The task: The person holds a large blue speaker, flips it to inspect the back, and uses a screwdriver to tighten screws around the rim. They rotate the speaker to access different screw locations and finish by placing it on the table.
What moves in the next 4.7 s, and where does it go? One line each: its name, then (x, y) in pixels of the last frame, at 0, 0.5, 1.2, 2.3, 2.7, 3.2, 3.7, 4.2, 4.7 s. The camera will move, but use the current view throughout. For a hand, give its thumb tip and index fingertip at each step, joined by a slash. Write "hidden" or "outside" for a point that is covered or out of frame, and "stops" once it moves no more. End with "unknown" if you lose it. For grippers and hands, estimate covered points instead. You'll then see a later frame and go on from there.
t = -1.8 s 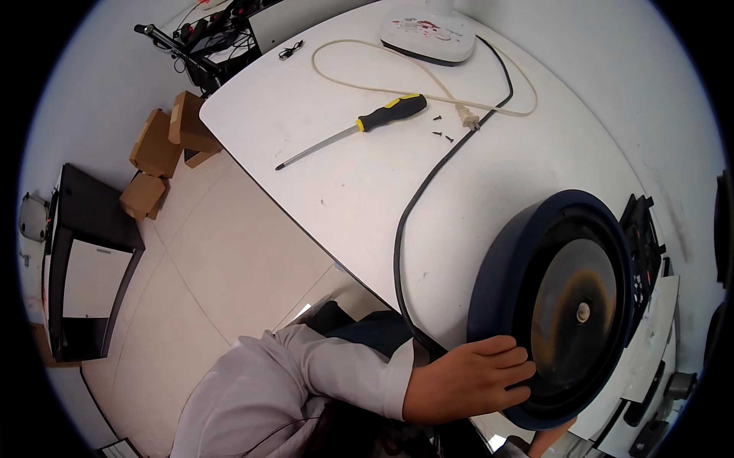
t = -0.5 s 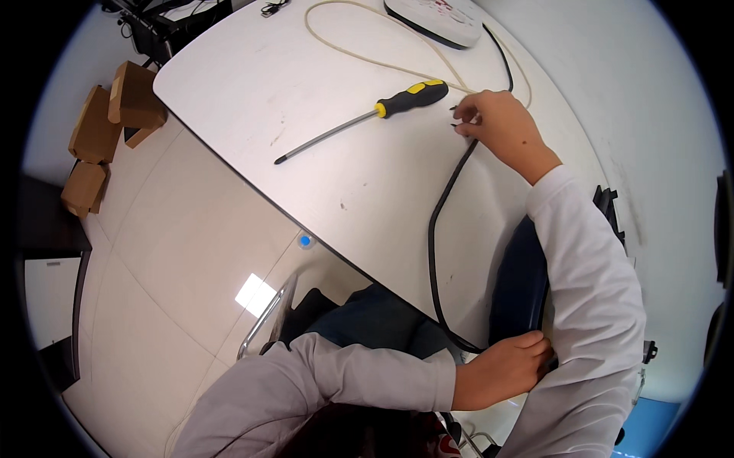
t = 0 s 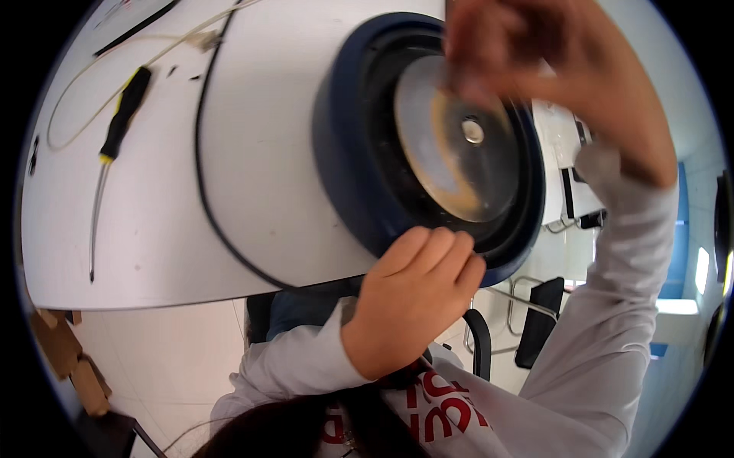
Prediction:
round blue speaker-like appliance: (434, 147) (426, 152) (429, 157) (414, 140) (414, 164) (397, 181) (425, 151) (434, 167) (432, 167)
black and yellow screwdriver: (107, 158) (107, 158) (107, 158) (107, 158) (107, 158) (136, 136) (388, 161) (626, 244) (606, 223)
left hand: (455, 284)/(464, 257) (437, 278)/(455, 257) (435, 280)/(457, 256) (440, 285)/(455, 255) (477, 266)/(482, 253) (477, 259)/(483, 250) (470, 278)/(471, 265) (443, 279)/(473, 251) (446, 273)/(474, 248)
right hand: (474, 81)/(451, 50) (496, 264)/(497, 252) (502, 270)/(495, 250) (503, 248)/(491, 224) (356, 163)/(293, 136) (161, 85)/(143, 89) unknown

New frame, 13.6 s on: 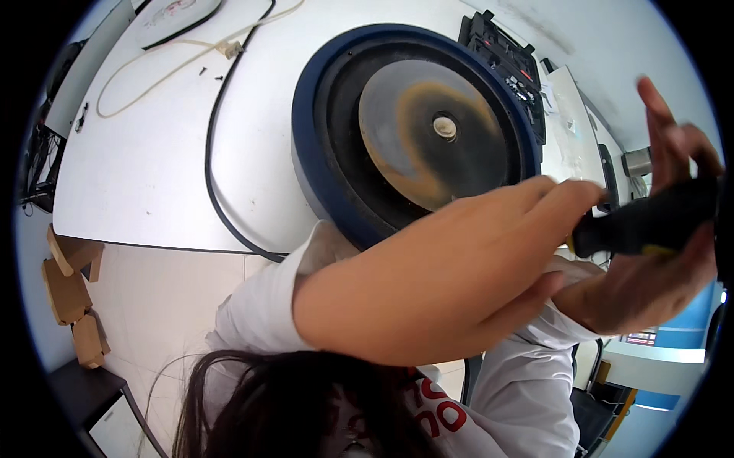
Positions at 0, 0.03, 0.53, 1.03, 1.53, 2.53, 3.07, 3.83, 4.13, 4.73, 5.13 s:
black and yellow screwdriver: (587, 238) (602, 231) (615, 265) (641, 257) (638, 276) (631, 285) (630, 259) (573, 264) (574, 277) (633, 272) (604, 261)
small black screw: (218, 78) (218, 78) (218, 78) (218, 78) (218, 78) (218, 78) (218, 78) hidden hidden (486, 243) (486, 239)
left hand: (545, 292)/(582, 203) (563, 291)/(595, 204) (617, 303)/(606, 258) (622, 319)/(599, 292) (612, 318)/(588, 299) (603, 334)/(606, 292) (604, 332)/(606, 281) (225, 82)/(229, 72) (215, 77)/(215, 73) (448, 252)/(464, 230) (448, 250)/(460, 226)

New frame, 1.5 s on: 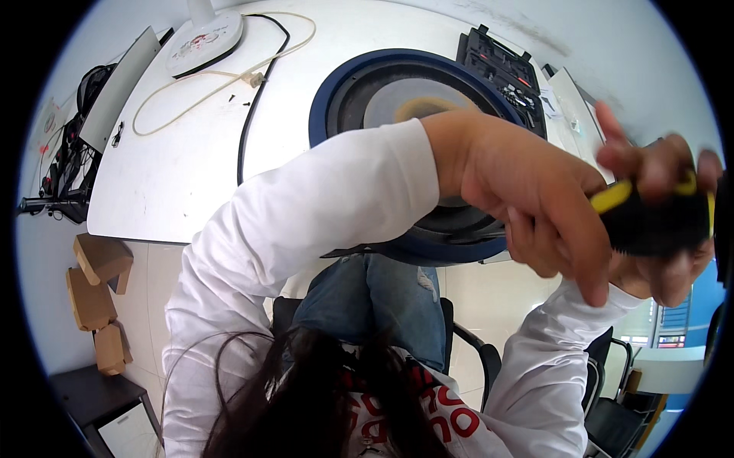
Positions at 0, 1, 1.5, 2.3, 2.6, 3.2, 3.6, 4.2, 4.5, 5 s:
black and yellow screwdriver: (610, 215) (624, 244) (615, 216) (558, 230) (561, 242) (636, 243) (608, 240) (607, 243) (612, 262) (622, 235)
small black screw: (247, 103) (247, 103) (247, 103) hidden hidden (452, 228) (455, 226) (454, 228) (446, 240) (507, 204)
left hand: (597, 266)/(572, 255) (600, 295)/(595, 251) (598, 289)/(599, 246) (249, 109)/(253, 101) (241, 104)/(240, 101) (438, 230)/(446, 205) (441, 231)/(445, 205) (441, 232)/(445, 209) (435, 245)/(436, 217) (421, 201)/(425, 148)
right hand: (673, 313)/(689, 147) (662, 268)/(673, 197) (671, 252)/(669, 168) (660, 244)/(677, 175) (661, 278)/(675, 188) (692, 281)/(699, 228) (665, 268)/(670, 219) (660, 274)/(666, 225) (665, 287)/(675, 232) (657, 273)/(668, 232)

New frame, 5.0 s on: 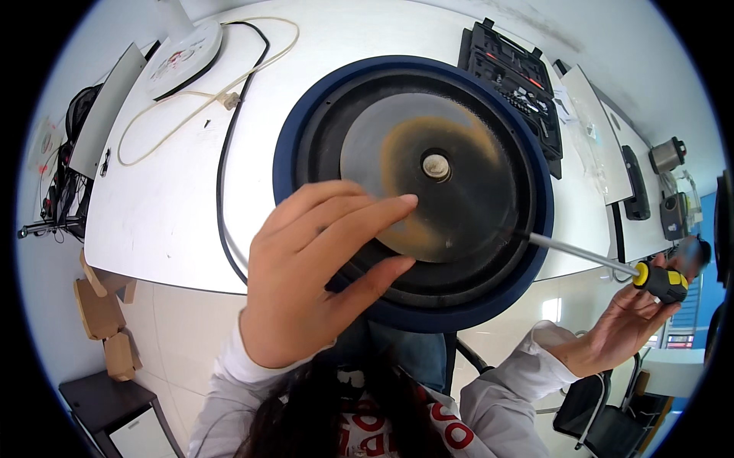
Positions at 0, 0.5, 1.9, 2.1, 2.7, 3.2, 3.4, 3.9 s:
black and yellow screwdriver: (639, 274) (624, 276) (619, 160) (607, 126) (582, 88) (553, 72) (559, 69) (570, 68)
small black screw: (513, 234) (522, 235) (510, 145) (514, 134) (522, 117) (520, 104) stops
left hand: (401, 267)/(403, 205) (422, 227)/(444, 176) (398, 274)/(431, 197) (398, 271)/(434, 197) (405, 287)/(442, 195) (386, 280)/(446, 193) (385, 278)/(448, 191) unknown
right hand: (670, 322)/(687, 274) (652, 316)/(667, 282) (679, 181)/(679, 150) (675, 133)/(665, 99) (642, 55)/(628, 22) (611, 24)/outside (607, 12)/outside (612, 19)/outside

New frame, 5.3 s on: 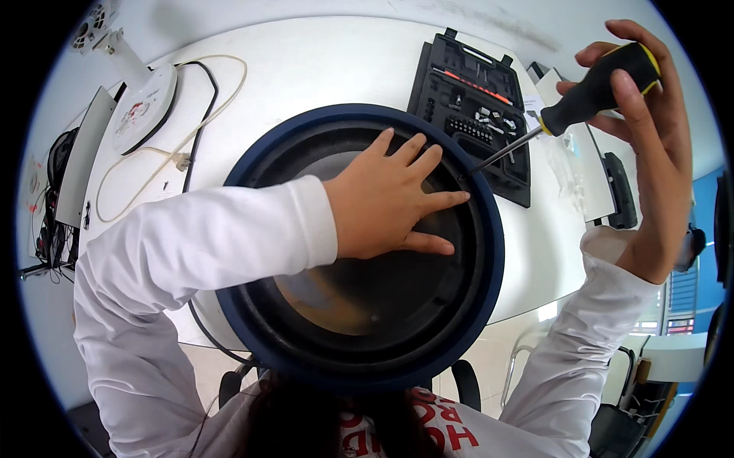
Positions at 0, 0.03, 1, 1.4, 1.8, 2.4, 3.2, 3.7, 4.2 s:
black and yellow screwdriver: (545, 126) (547, 127) (575, 137) (565, 132) (566, 130) (555, 124) (542, 118) (548, 120) (541, 125)
left hand: (441, 254)/(469, 192) (441, 254)/(468, 192) (441, 243)/(466, 201) (440, 249)/(466, 201) (431, 237)/(466, 196) (436, 242)/(472, 204) stops
right hand: (615, 74)/(602, 27) (617, 77)/(605, 31) (613, 62)/(605, 37) (609, 55)/(599, 28) (606, 57)/(597, 29) (594, 41)/(583, 15) (588, 42)/(578, 15) (621, 45)/(598, 15) (612, 50)/(600, 18)

